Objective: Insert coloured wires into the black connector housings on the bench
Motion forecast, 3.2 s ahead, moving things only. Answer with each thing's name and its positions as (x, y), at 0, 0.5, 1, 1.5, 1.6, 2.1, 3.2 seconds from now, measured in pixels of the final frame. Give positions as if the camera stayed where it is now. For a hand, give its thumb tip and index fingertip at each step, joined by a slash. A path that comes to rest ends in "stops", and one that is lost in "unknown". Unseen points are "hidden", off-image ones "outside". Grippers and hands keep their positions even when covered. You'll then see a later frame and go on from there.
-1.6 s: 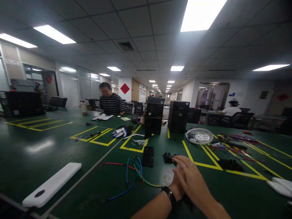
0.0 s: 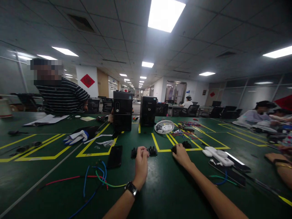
black connector housing: (174, 150) (156, 156) (158, 166) (153, 163) (151, 161) (149, 159) (151, 161)
green wire: (224, 178) (224, 178) hidden hidden hidden (161, 164) hidden
left hand: (149, 151)/(150, 151) (146, 149)/(150, 149) (153, 154)/(157, 157) (147, 152)/(151, 154) (145, 151)/(150, 153) (143, 150)/(149, 152) (148, 153)/(149, 153)
right hand: (175, 153)/(175, 148) (158, 161)/(159, 155) (215, 178)/(208, 174) (174, 156)/(171, 156) (159, 157)/(156, 157) (154, 157)/(153, 156) (155, 161)/(150, 159)

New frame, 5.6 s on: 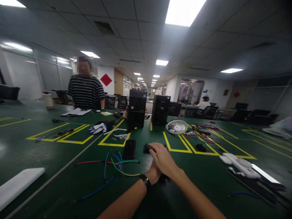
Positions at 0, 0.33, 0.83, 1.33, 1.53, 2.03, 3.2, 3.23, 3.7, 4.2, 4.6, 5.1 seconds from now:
black connector housing: hidden (169, 161) (172, 150) stops
black connector housing: (200, 148) (200, 148) (200, 148) (199, 149) (190, 150) (171, 163) (164, 157) (164, 157) (160, 153) (158, 151) (147, 149) hidden
blue wire: (245, 193) (245, 193) (245, 193) (245, 193) (245, 193) hidden (168, 159) (168, 159) (165, 161) (164, 160) (151, 163) (132, 167)
left hand: (160, 152)/(164, 153) (162, 151)/(167, 155) (172, 157)/(172, 158) (169, 155)/(168, 154) (169, 155)/(168, 154) (166, 153)/(170, 155) (160, 150)/(162, 150) (160, 150)/(162, 150) (165, 152)/(160, 147) (161, 148)/(158, 146) (145, 142)/(147, 143) (161, 152)/(166, 155)
right hand: (151, 153)/(148, 147) (171, 168)/(168, 152) (173, 155)/(170, 146) (191, 144)/(193, 141) (187, 155)/(188, 151) (237, 197)/(227, 190) (166, 158)/(165, 158) (166, 158)/(164, 159) (168, 160)/(162, 157) (168, 160)/(166, 165) (177, 161)/(174, 165) (151, 153)/(149, 142)

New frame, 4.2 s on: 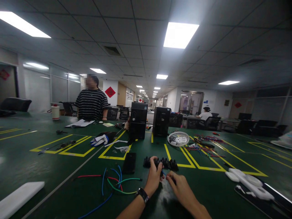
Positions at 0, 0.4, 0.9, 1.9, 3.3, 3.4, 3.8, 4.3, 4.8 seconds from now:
black connector housing: (147, 162) (147, 162) (147, 162) (158, 163) (176, 164) stops
black connector housing: hidden hidden hidden (167, 164) (185, 164) stops
black connector housing: (165, 163) (165, 163) (169, 164) (175, 165) (196, 165) stops
black connector housing: (173, 165) (173, 165) (173, 165) (183, 165) (204, 165) stops
black connector housing: (157, 164) (148, 162) hidden hidden (213, 167) stops
green wire: (129, 179) (129, 179) (129, 179) (129, 179) (129, 179) (112, 182) stops
blue wire: (164, 175) (151, 178) (132, 182) (132, 182) (132, 182) (113, 173) (114, 176) (114, 177) (116, 180)
blue wire: (101, 205) (101, 205) (101, 205) hidden (97, 198) (93, 202) (99, 217) (116, 204) (131, 200)
red wire: (98, 176) (98, 176) (98, 176) (98, 176) (98, 176) (98, 176) (98, 176) (111, 182) (111, 180)
left hand: (161, 161)/(158, 159) (144, 154)/(147, 156) (161, 166)/(167, 169) (155, 158)/(153, 155) (88, 200)/(96, 201) (84, 202)/(91, 207) (81, 204)/(87, 210) (90, 187)/(96, 189) (113, 166)/(117, 165)
right hand: (168, 174)/(167, 180) (178, 175)/(175, 181) (151, 166)/(149, 154) (189, 166)/(187, 154) (116, 190)/(114, 177) (120, 191)/(116, 180) (123, 168)/(123, 173) (122, 164)/(122, 173) (120, 167)/(121, 173)

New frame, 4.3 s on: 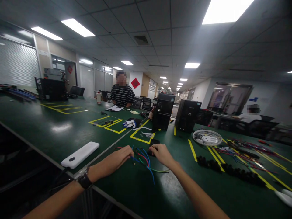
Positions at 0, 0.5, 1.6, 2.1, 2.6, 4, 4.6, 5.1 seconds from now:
black connector housing: (202, 161) (202, 161) (202, 161) (202, 161) (202, 161) (188, 165) (174, 153) (175, 153)
green wire: (142, 156) (144, 158) hidden hidden hidden outside stops
blue wire: (146, 155) (147, 157) (148, 159) (195, 187) (259, 216) hidden hidden (187, 167)
blue wire: (152, 173) (161, 176) (176, 197) (199, 191) outside outside stops
red wire: (141, 158) (141, 156) (144, 161) (192, 188) (258, 213) outside stops
yellow-green wire: (153, 170) (153, 170) (196, 192) outside outside outside stops
blue wire: hidden hidden (139, 157) (183, 183) hidden hidden outside outside
left hand: (130, 155)/(133, 158) (144, 146)/(147, 146) (138, 164)/(140, 157) (179, 184)/(183, 187) (242, 206)/(252, 213) (198, 173)/(188, 160) (180, 162)/(174, 149) (178, 161)/(175, 149)
right hand: (151, 147)/(151, 153) (149, 148)/(149, 153) (156, 164)/(153, 163) (210, 196)/(202, 193) outside/(260, 217) (269, 174)/(260, 170) (189, 166)/(185, 161) (188, 165)/(182, 159)

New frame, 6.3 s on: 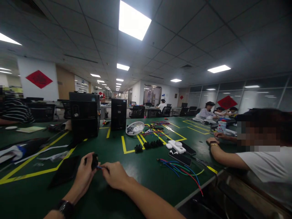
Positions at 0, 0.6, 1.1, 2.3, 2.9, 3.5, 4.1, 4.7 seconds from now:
black connector housing: (93, 162) (83, 163) (94, 167) (96, 161) stops
black connector housing: (139, 148) (139, 148) (139, 148) hidden (133, 150) (114, 164) (110, 170) (110, 170)
blue wire: (99, 167) (48, 188) outside stops
blue wire: (176, 169) (176, 169) (176, 169) (176, 169) (176, 169) (176, 169) (163, 160) (174, 172)
left hand: (93, 155)/(94, 153) (78, 155)/(83, 158) (89, 159)/(95, 160) (105, 170)/(109, 163) (123, 122)/(125, 121) (112, 154)/(116, 155) (107, 159)/(113, 161) (107, 159)/(114, 161)
right hand: (103, 169)/(99, 168) (119, 150)/(116, 156) (83, 168)/(82, 156) (135, 150)/(133, 146) (132, 153)/(131, 147) (142, 159)/(136, 154) (166, 162)/(164, 162) (166, 140)/(166, 140)

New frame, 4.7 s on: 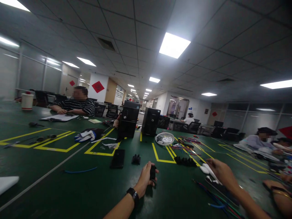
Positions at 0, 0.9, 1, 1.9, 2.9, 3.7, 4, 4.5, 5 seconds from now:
black connector housing: (153, 172) (143, 160) (143, 160) (139, 153) (136, 150) (149, 161) (150, 160) (147, 159) (145, 158)
blue wire: (216, 206) (166, 174) (165, 172) (144, 164) (141, 168) (89, 167) stops
left hand: (151, 161)/(154, 165) (138, 154)/(141, 155) (139, 154)/(141, 155) (140, 153)/(135, 148) (128, 145)/(130, 146) unknown
right hand: (207, 162)/(205, 162) (148, 166)/(145, 167) (148, 166)/(145, 166) (149, 166)/(147, 166) (148, 170)/(147, 175) (144, 164)/(143, 155) (150, 165)/(149, 158) (149, 159)/(150, 151) (171, 162)/(172, 159)

